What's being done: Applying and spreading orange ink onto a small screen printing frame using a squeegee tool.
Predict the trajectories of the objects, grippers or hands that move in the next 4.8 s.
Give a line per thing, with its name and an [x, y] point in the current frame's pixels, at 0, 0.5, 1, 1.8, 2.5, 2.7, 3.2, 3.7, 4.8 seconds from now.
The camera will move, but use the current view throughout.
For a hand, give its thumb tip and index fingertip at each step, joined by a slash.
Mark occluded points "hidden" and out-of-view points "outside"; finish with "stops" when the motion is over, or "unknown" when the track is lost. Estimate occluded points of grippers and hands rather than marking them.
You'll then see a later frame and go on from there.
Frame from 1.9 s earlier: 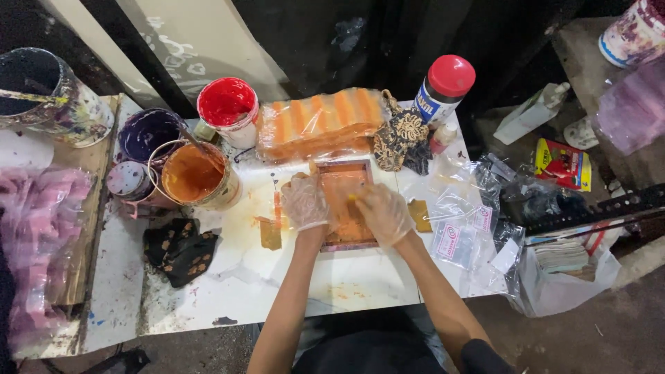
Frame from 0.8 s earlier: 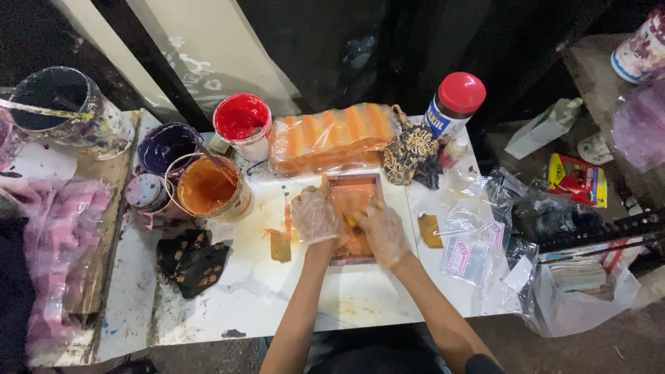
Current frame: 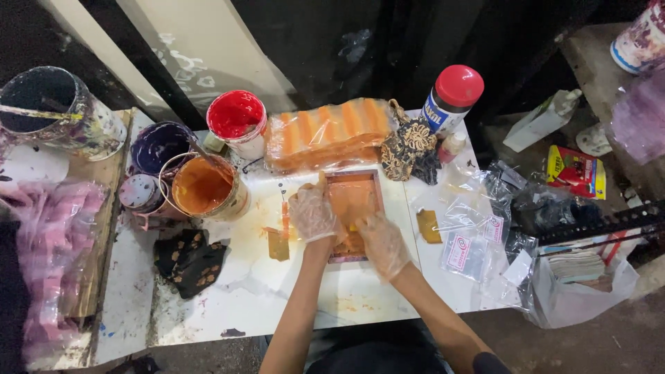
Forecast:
small yellow squeegee: [354, 226] [348, 188] [352, 241] [352, 177] [354, 181] [354, 181] [354, 181] [366, 175] [361, 180]
left hand: [332, 187]/[331, 174] [326, 190]/[325, 177] [324, 189]/[325, 178] [321, 197]/[324, 191] [266, 207]/[266, 207] [272, 212]/[270, 211] [273, 209]/[272, 208] [273, 212]/[271, 207] [266, 214]/[263, 211]
right hand: [362, 231]/[357, 232] [348, 191]/[350, 192] [359, 244]/[356, 243] [363, 176]/[362, 161] [382, 205]/[385, 196] [376, 207]/[382, 199] [378, 214]/[381, 202] [386, 211]/[387, 193] [390, 212]/[387, 199]

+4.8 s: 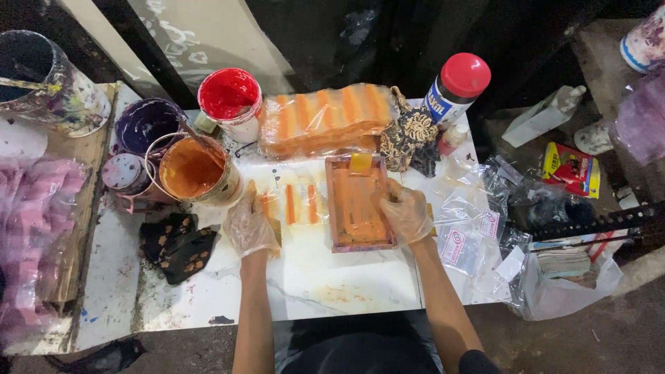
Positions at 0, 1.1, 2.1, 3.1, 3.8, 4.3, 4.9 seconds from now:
small yellow squeegee: [359, 164] [359, 162] [357, 163] [353, 190] [358, 195] [349, 178] [364, 171]
left hand: [259, 197]/[256, 193] [255, 189]/[245, 184] [332, 190]/[331, 169] [338, 185]/[332, 165] [330, 192]/[328, 162] [337, 185]/[328, 162] [330, 191]/[328, 164]
right hand: [388, 198]/[386, 186] [381, 191]/[386, 185] [357, 165]/[358, 161] [355, 188]/[347, 188] [366, 202]/[361, 196] [348, 177]/[345, 175] [366, 176]/[366, 176]

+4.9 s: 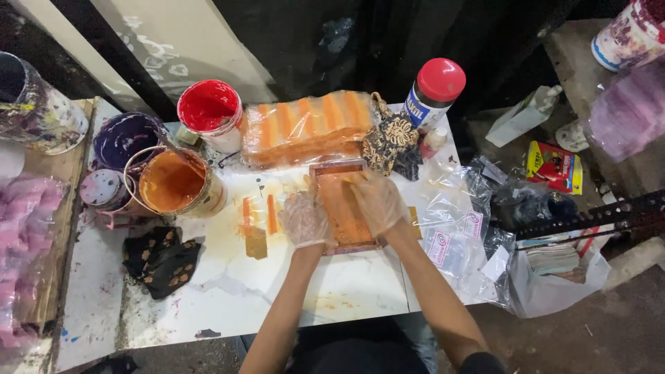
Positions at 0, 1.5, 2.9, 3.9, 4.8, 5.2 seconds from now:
small yellow squeegee: [349, 181] [345, 187] [350, 188] [349, 228] [341, 206] [349, 221]
right hand: [351, 186]/[351, 186] [346, 192]/[347, 191] [351, 194]/[351, 191] [353, 229]/[353, 234] [347, 209]/[346, 209] [356, 219]/[354, 224]

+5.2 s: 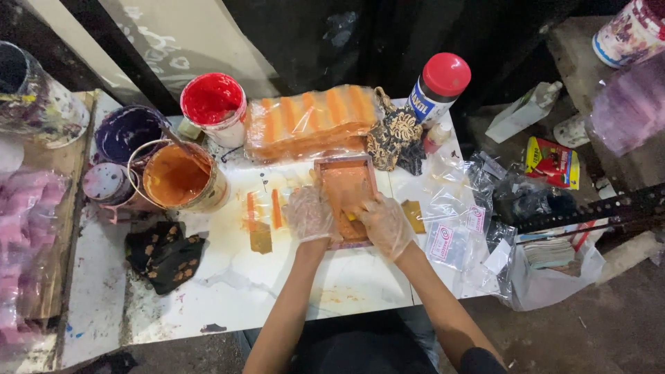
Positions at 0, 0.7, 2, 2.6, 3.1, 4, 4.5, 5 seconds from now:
small yellow squeegee: [353, 215] [347, 198] [353, 165] [353, 165] [357, 158] [299, 250] [301, 261] [301, 261]
small wooden screen printing frame: [348, 202] [348, 202] [348, 202] [345, 204] [351, 199] [339, 263] stops
left hand: [320, 196]/[316, 173] [319, 200]/[314, 171] [320, 202]/[315, 179] [289, 192]/[282, 181] [284, 195]/[273, 168] [237, 201]/[235, 198] [249, 198]/[240, 203] [243, 203]/[244, 199]
right hand: [360, 213]/[357, 218] [350, 196]/[347, 196] [369, 172]/[370, 167] [365, 200]/[369, 199] [377, 196]/[377, 198] [336, 237]/[345, 233] [352, 189]/[356, 179] [366, 193]/[362, 187]

